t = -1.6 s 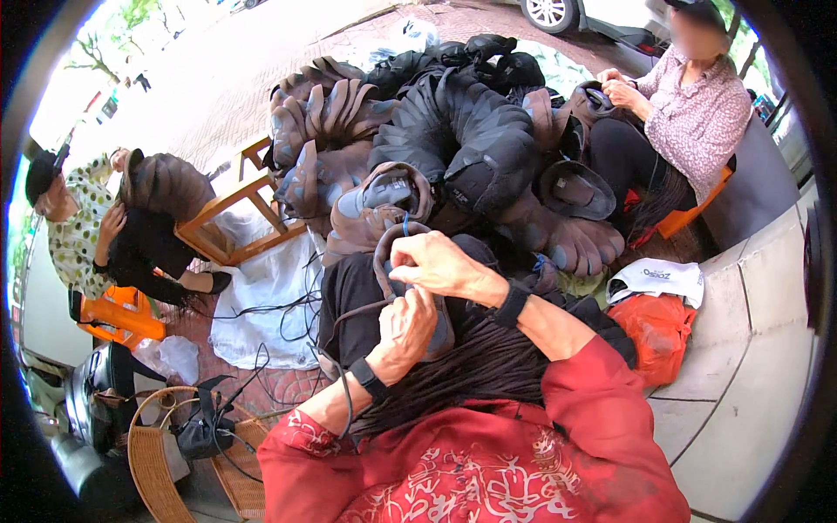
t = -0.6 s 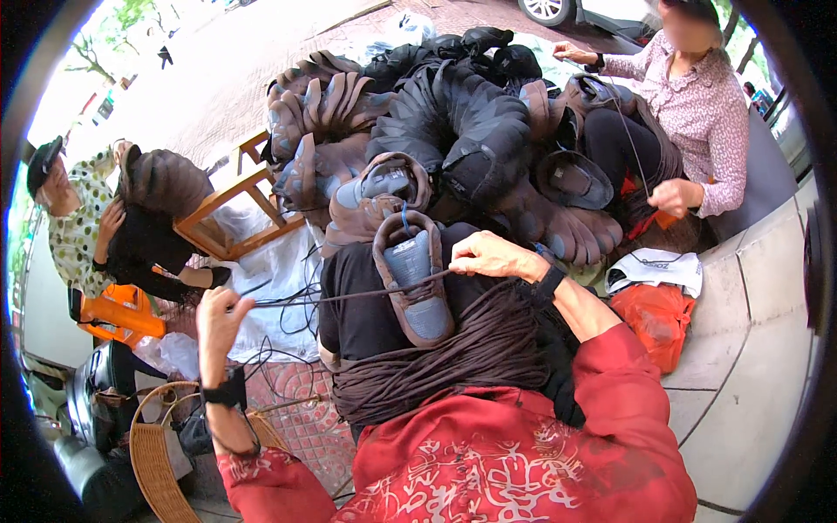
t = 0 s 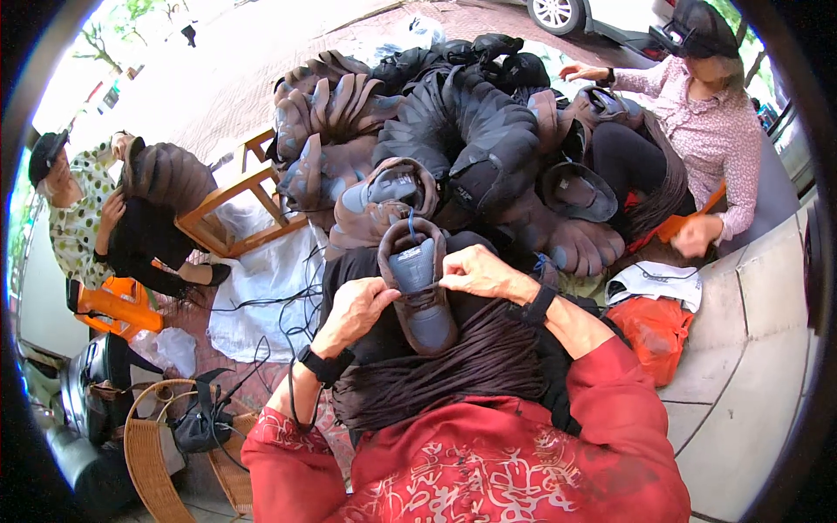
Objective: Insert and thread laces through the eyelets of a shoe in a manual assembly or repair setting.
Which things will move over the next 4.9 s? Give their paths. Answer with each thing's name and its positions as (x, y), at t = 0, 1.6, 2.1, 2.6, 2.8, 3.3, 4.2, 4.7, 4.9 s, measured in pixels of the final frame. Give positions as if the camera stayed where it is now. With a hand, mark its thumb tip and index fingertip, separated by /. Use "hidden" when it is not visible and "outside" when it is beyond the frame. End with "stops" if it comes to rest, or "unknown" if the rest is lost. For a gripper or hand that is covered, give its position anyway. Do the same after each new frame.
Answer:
left hand: (399, 295)/(384, 299) (262, 330)/(264, 325) (183, 333)/(181, 330) (249, 262)/(244, 251) (336, 259)/(340, 255) (430, 265)/(431, 267) (394, 298)/(394, 300) (395, 293)/(392, 294) (392, 293)/(390, 293)
right hand: (442, 285)/(452, 281) (545, 248)/(546, 252) (657, 231)/(657, 227) (488, 247)/(480, 239) (450, 284)/(448, 286) (450, 279)/(449, 281) (417, 296)/(412, 281) (414, 299)/(405, 288) (405, 288)/(409, 287)

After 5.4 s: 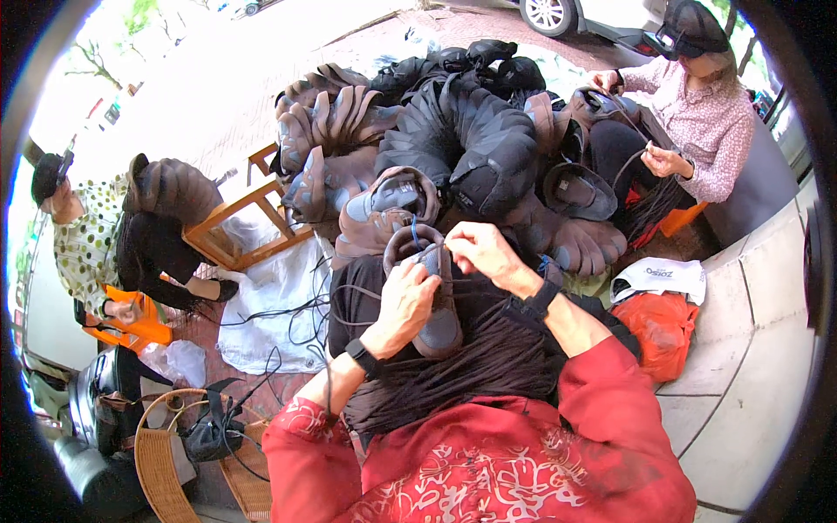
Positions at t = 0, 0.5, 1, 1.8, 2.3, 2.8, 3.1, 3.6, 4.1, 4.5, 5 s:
dark brown shoelace: (432, 264) (437, 268) (430, 280) (425, 290) (420, 289) (419, 292) (420, 293) (422, 293) (420, 294) (421, 295) (430, 286)
left hand: (434, 288)/(439, 282) (441, 286)/(441, 280) (264, 305)/(268, 302) (361, 290)/(354, 274) (381, 304)/(381, 285) (403, 303)/(394, 293) (409, 306)/(400, 299) (395, 300)/(387, 295) (403, 302)/(387, 298) (377, 312)/(374, 302) (389, 299)/(403, 280)
right hand: (453, 241)/(452, 247) (453, 249)/(451, 263) (601, 181)/(598, 178) (463, 292)/(458, 278) (443, 276)/(442, 266) (441, 280)/(447, 270) (441, 279)/(447, 269) (441, 288)/(451, 277) (441, 289)/(451, 279) (446, 283)/(456, 276) (466, 257)/(478, 253)

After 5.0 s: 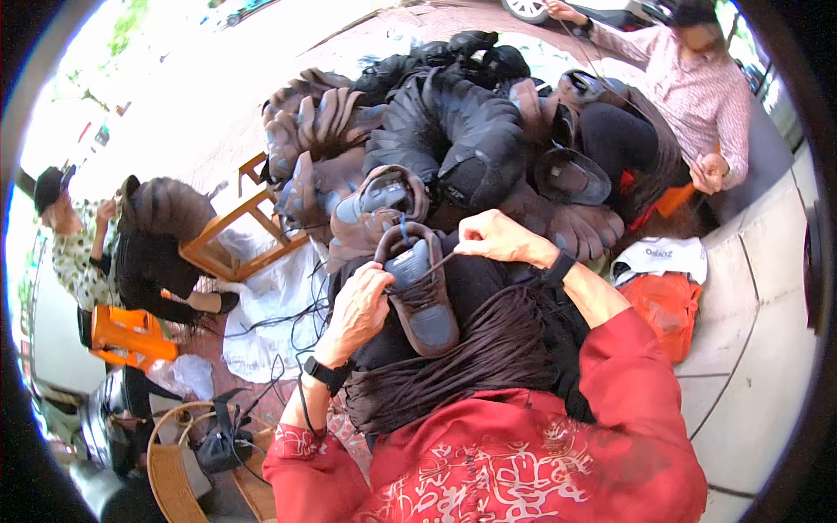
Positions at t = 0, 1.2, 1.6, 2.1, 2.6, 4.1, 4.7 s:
dark brown shoelace: (421, 282) (402, 301) (401, 301) (401, 300) (403, 299) (427, 276) (444, 268)
left hand: (381, 299)/(393, 279) (354, 296)/(354, 291) (357, 296)/(358, 294) (362, 297)/(362, 297) (362, 297)/(363, 298) (332, 298)/(324, 273) (368, 285)/(367, 258)
right hand: (454, 250)/(467, 246) (448, 327)/(453, 322) (445, 325)/(449, 319) (447, 312)/(452, 308) (451, 287)/(456, 284) (498, 225)/(498, 218) (477, 223)/(485, 212)

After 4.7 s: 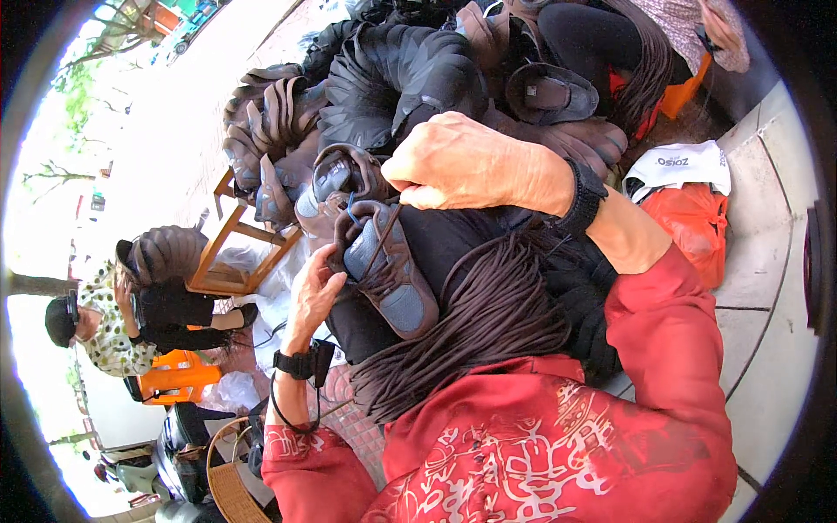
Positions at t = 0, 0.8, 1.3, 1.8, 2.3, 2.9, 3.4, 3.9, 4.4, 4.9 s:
brown and blue shoe upper: (386, 271) (382, 272) (383, 272) (385, 275) (379, 272) (371, 279) (386, 274) stops
dark brown shoelace: (379, 258) (369, 263) (371, 267) (367, 262) (368, 267) (358, 285) (336, 291) (347, 296) (362, 284) (254, 377)
left hand: (342, 276)/(335, 249) (345, 279)/(339, 250) (326, 269)/(323, 253) (349, 266)/(352, 247) (351, 282)/(343, 267) (336, 278)/(353, 283) (195, 309)/(208, 304) (237, 293)/(237, 288) (223, 294)/(222, 282) (319, 284)/(315, 240)
right hand: (405, 195)/(413, 177) (399, 196)/(411, 180) (379, 202)/(388, 181) (371, 213)/(381, 189) (394, 195)/(404, 176) (344, 208)/(346, 192) (387, 277)/(380, 272) (486, 44)/(462, 59) (651, 48)/(632, 27) (135, 159)/(99, 103)

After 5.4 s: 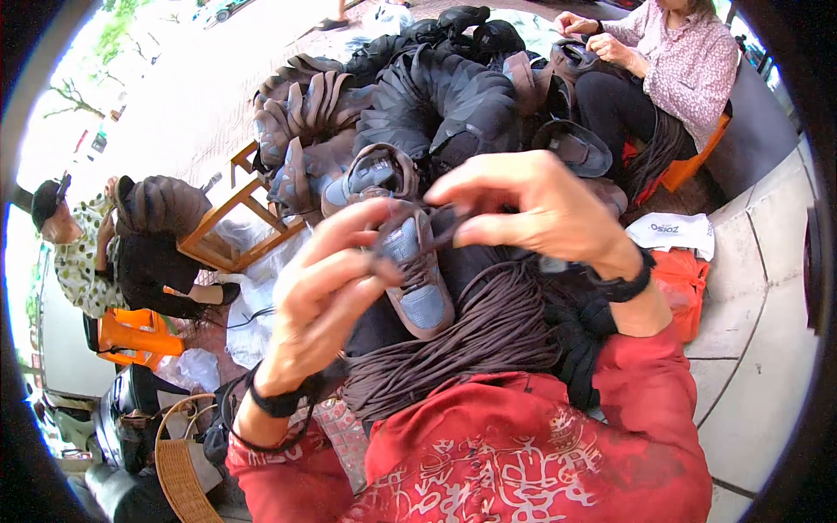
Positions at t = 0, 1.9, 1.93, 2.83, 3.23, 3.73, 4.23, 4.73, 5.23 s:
dark brown shoelace: (413, 265) (409, 269) (409, 269) (418, 258) (421, 257) (398, 283) stops
left hand: (365, 278)/(379, 275) (252, 277)/(249, 267) (261, 265)/(255, 254) (418, 243)/(420, 244) (408, 247)/(412, 244) (384, 280)/(385, 279) (384, 276)/(385, 278) stops
right hand: (472, 238)/(438, 187) (521, 221)/(517, 205) (493, 223)/(487, 206) (435, 247)/(435, 247) (437, 242)/(440, 239) (410, 278)/(403, 260) (407, 282)/(398, 261) (406, 285)/(394, 263) (406, 277)/(397, 265)

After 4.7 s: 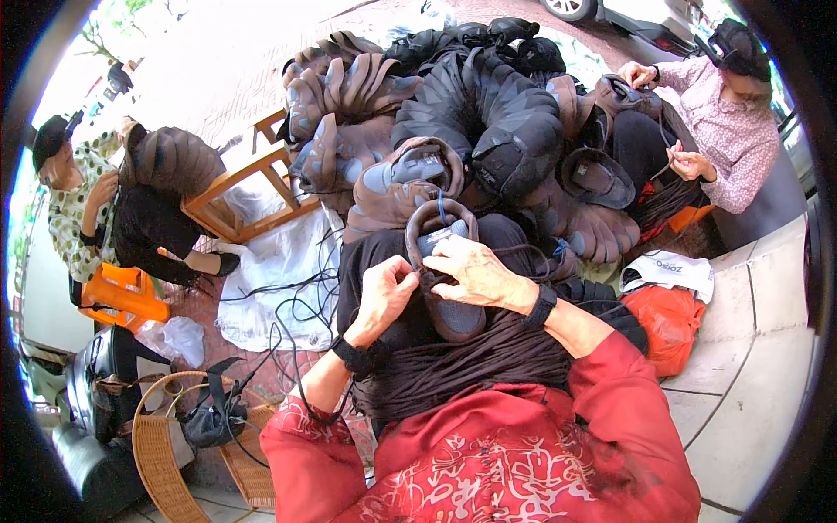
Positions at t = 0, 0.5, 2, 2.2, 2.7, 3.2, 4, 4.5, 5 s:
dark brown shoelace: (429, 281) (428, 281) (448, 275) (447, 274) (453, 279) (451, 274) (450, 271) (426, 268) (448, 278)
left hand: (416, 271)/(412, 278) (420, 269)/(416, 273) (436, 254)/(435, 250) (438, 252)/(435, 247) (437, 239)/(438, 226) (451, 231)/(444, 232) (457, 224)/(454, 231) (441, 219)/(446, 219) (424, 244)/(418, 211)
right hand: (439, 286)/(430, 262) (440, 278)/(432, 264) (459, 267)/(447, 246) (454, 261)/(451, 252) (467, 264)/(465, 257) (462, 256)/(464, 252) (454, 250)/(452, 243) (416, 321)/(415, 315) (461, 285)/(476, 279)

